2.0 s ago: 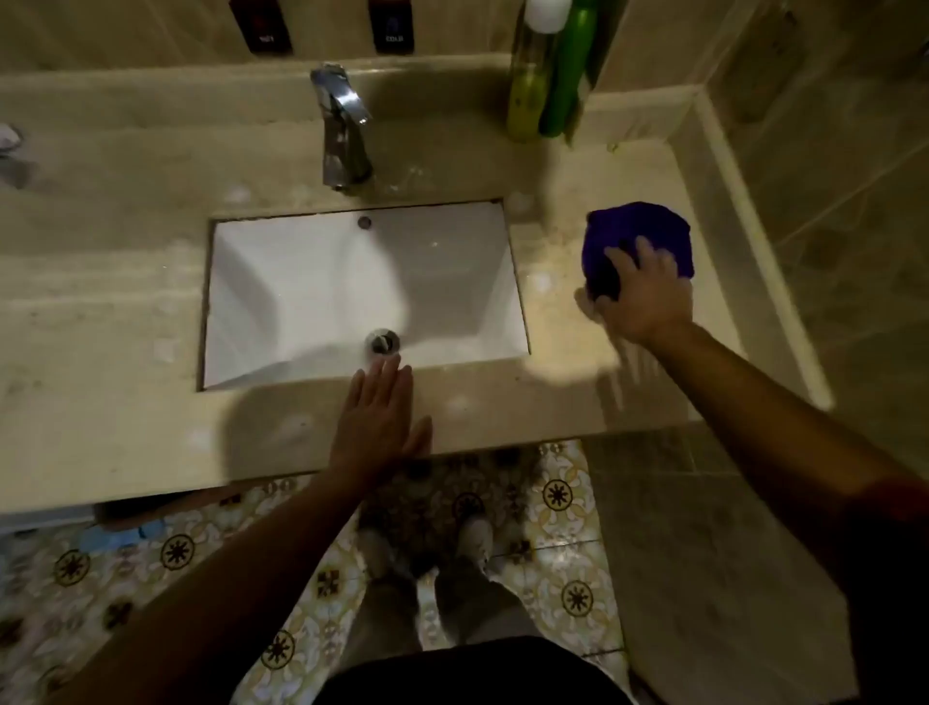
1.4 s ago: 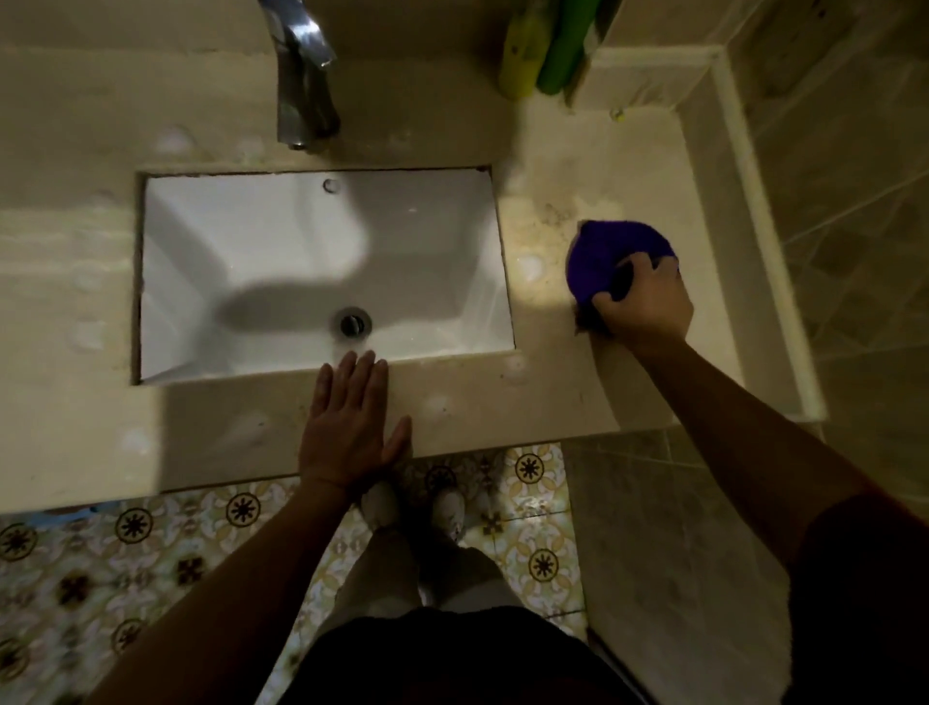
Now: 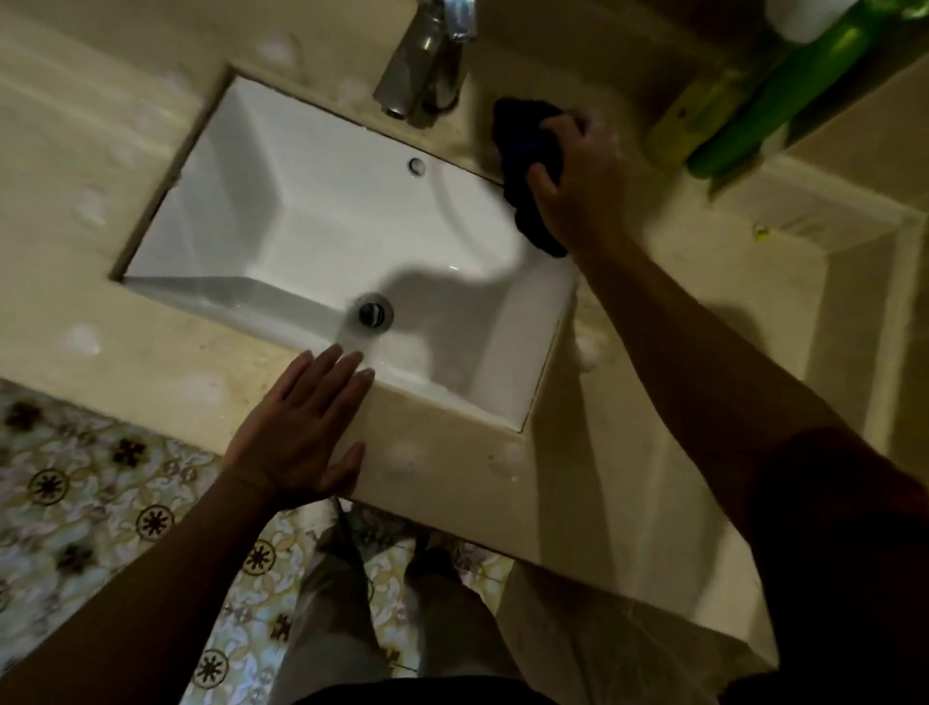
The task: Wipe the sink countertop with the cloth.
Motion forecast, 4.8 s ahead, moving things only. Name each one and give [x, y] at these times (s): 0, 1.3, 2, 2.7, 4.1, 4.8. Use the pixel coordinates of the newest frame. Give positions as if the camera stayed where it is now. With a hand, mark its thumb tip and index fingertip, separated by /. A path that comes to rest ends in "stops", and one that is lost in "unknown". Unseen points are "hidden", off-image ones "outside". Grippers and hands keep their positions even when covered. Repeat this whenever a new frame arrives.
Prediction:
purple cloth: [540, 172] [527, 179] [606, 231] [615, 333] [617, 231] [557, 189]
right hand: [536, 166]/[548, 132] [516, 166]/[501, 146] [560, 253]/[577, 217] [628, 316]/[631, 300] [587, 220]/[613, 187] [530, 201]/[532, 151]

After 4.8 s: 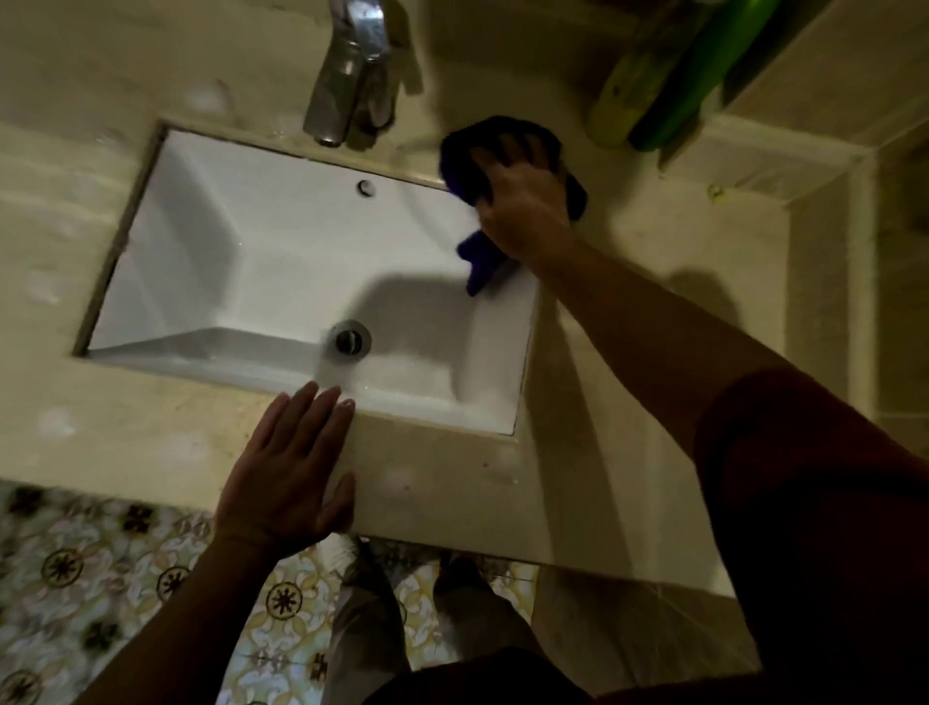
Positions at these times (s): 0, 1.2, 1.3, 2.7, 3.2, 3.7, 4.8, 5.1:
purple cloth: [508, 186] [594, 237] [593, 263] [581, 300] [593, 290] [586, 348] [589, 341] [585, 311]
right hand: [484, 203]/[477, 153] [561, 245]/[580, 214] [562, 271]/[579, 239] [568, 282]/[587, 264] [555, 287]/[589, 252] [555, 350]/[584, 318] [572, 325]/[599, 308] [566, 306]/[579, 279]

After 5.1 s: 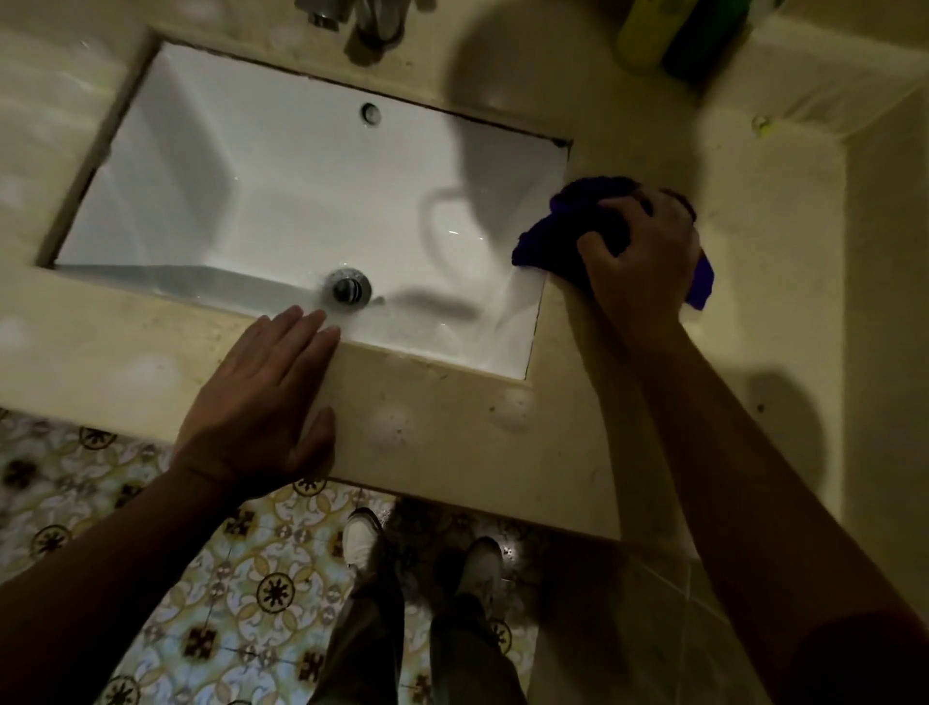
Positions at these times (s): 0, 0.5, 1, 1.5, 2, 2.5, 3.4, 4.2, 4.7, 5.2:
purple cloth: [611, 241] [612, 296] [607, 334] [620, 255] [558, 417] [629, 254] [617, 230] [601, 240] [552, 418] [479, 396]
right hand: [589, 232]/[604, 208] [592, 285]/[616, 257] [561, 341]/[602, 296] [597, 242]/[623, 223] [530, 427]/[538, 376] [606, 256]/[629, 218] [584, 232]/[614, 189] [559, 243]/[586, 201] [536, 429]/[531, 382] [441, 404]/[459, 357]

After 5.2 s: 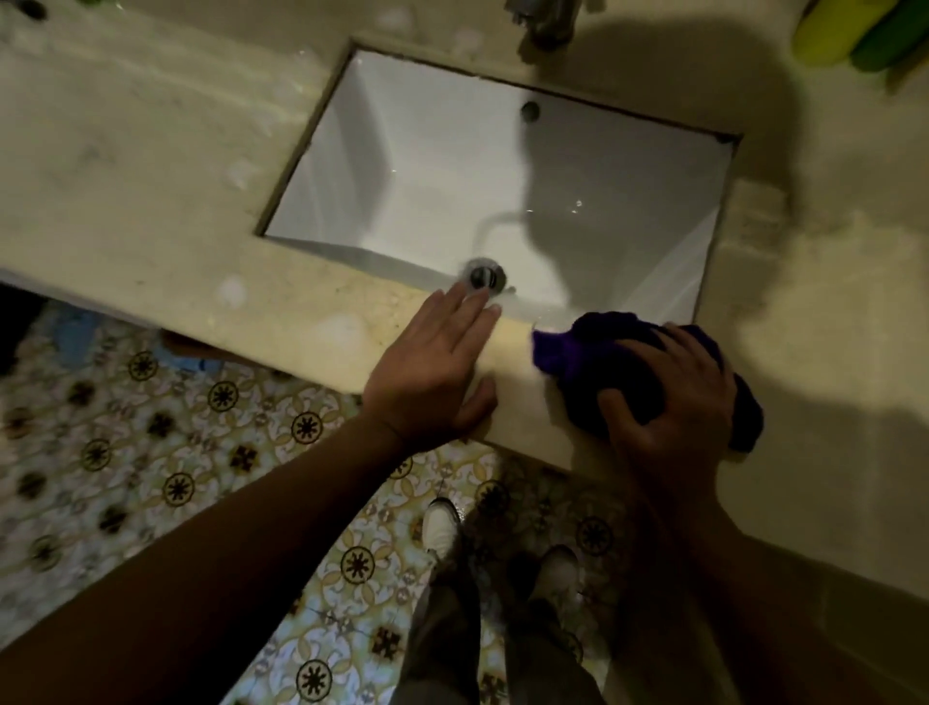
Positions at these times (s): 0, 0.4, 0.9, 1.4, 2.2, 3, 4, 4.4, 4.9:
purple cloth: [646, 379] [611, 414] [509, 340] [561, 411] [499, 390] [381, 316] [309, 285] [392, 346] [355, 316]
left hand: [489, 370]/[483, 308] [317, 358]/[269, 298] [340, 363]/[271, 308] [342, 360]/[270, 311] [336, 363]/[263, 314] [166, 233]/[120, 190] [170, 216]/[116, 175] stops
right hand: [608, 382]/[621, 341] [580, 428]/[584, 378] [459, 354]/[475, 302] [512, 442]/[528, 386] [446, 441]/[463, 374] [356, 327]/[362, 288] [266, 323]/[277, 281] [343, 380]/[367, 340] [318, 364]/[326, 324]

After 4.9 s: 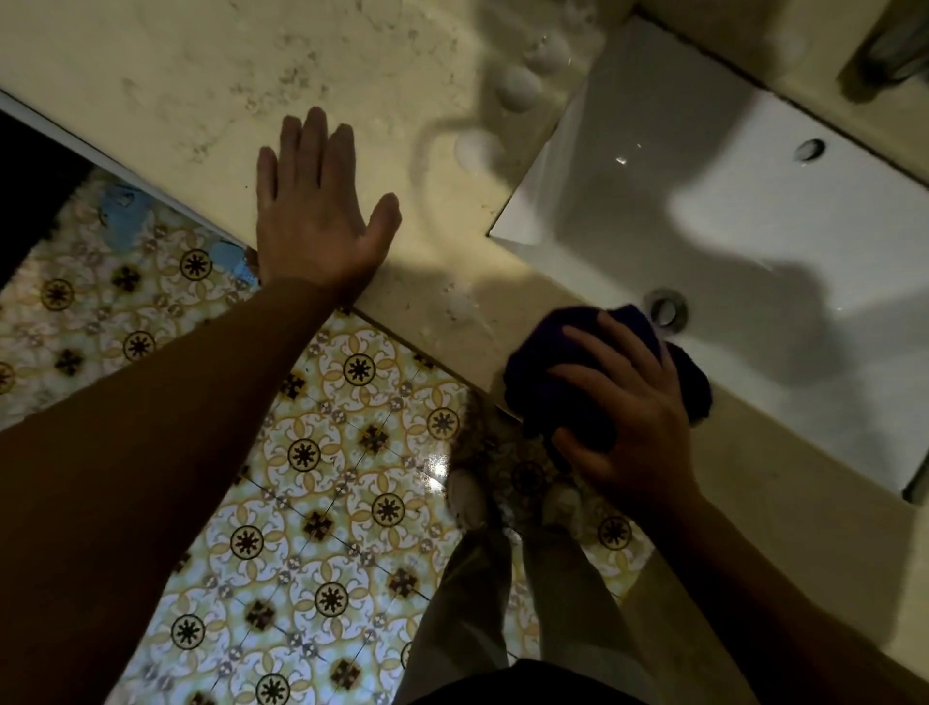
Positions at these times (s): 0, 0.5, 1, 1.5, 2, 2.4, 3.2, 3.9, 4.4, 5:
purple cloth: [602, 375] [480, 278] [601, 395] [546, 293] [612, 382] [468, 328] [437, 270] [350, 38] [365, 242] [358, 258]
left hand: [386, 193]/[331, 123] [376, 194]/[330, 124] [378, 194]/[332, 127] [378, 193]/[331, 124] [370, 197]/[333, 128] [369, 200]/[334, 129] [331, 125]/[313, 57] [219, 76]/[212, 6] [223, 83]/[218, 12] [224, 84]/[215, 8]
right hand: [552, 418]/[555, 367] [435, 302]/[430, 271] [542, 426]/[552, 383] [521, 310]/[520, 266] [553, 379]/[594, 337] [430, 334]/[444, 296] [371, 272]/[406, 238] [296, 33]/[324, 4] [315, 260]/[330, 239] [291, 258]/[334, 233]

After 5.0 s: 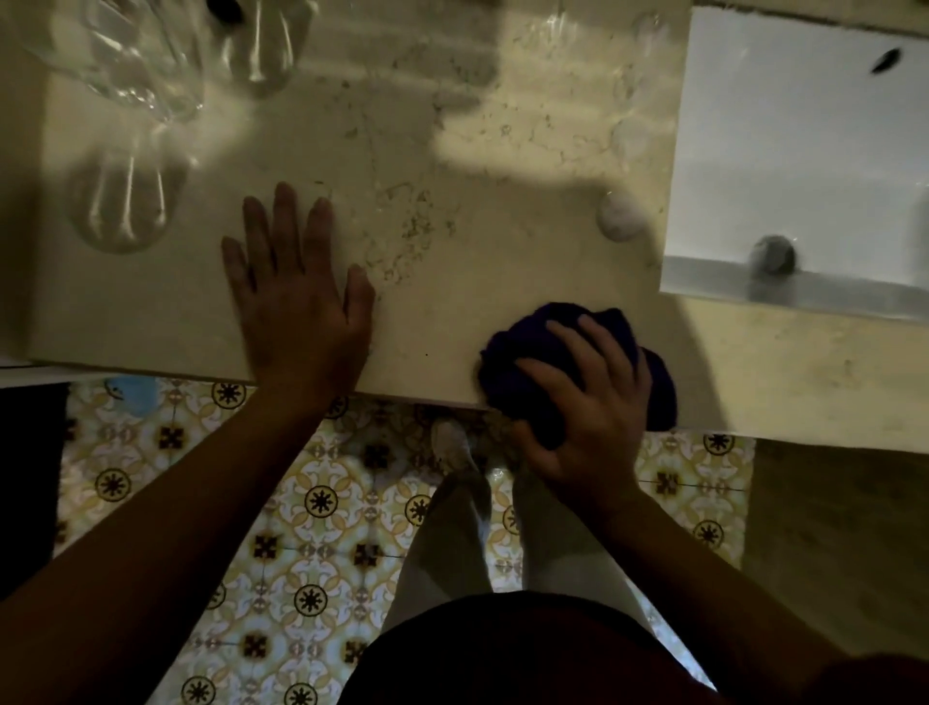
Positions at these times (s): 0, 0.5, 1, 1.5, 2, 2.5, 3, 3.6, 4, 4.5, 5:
purple cloth: [573, 372] [498, 204] [432, 346] [474, 233] [629, 371] [634, 299] [627, 179] [635, 383] [579, 373] [642, 303] [635, 163]
left hand: [352, 266]/[308, 197] [258, 278]/[213, 217] [262, 278]/[214, 215] [262, 281]/[214, 216] [289, 281]/[260, 222] [495, 119]/[482, 39] [488, 117]/[477, 39] stops
right hand: [509, 401]/[527, 356] [462, 215]/[468, 167] [387, 406]/[380, 358] [432, 274]/[428, 224] [593, 386]/[588, 347] [586, 322]/[599, 269] [577, 206]/[592, 155] [575, 409]/[591, 368] [517, 406]/[537, 358] [573, 319]/[605, 271] [585, 185]/[609, 121]

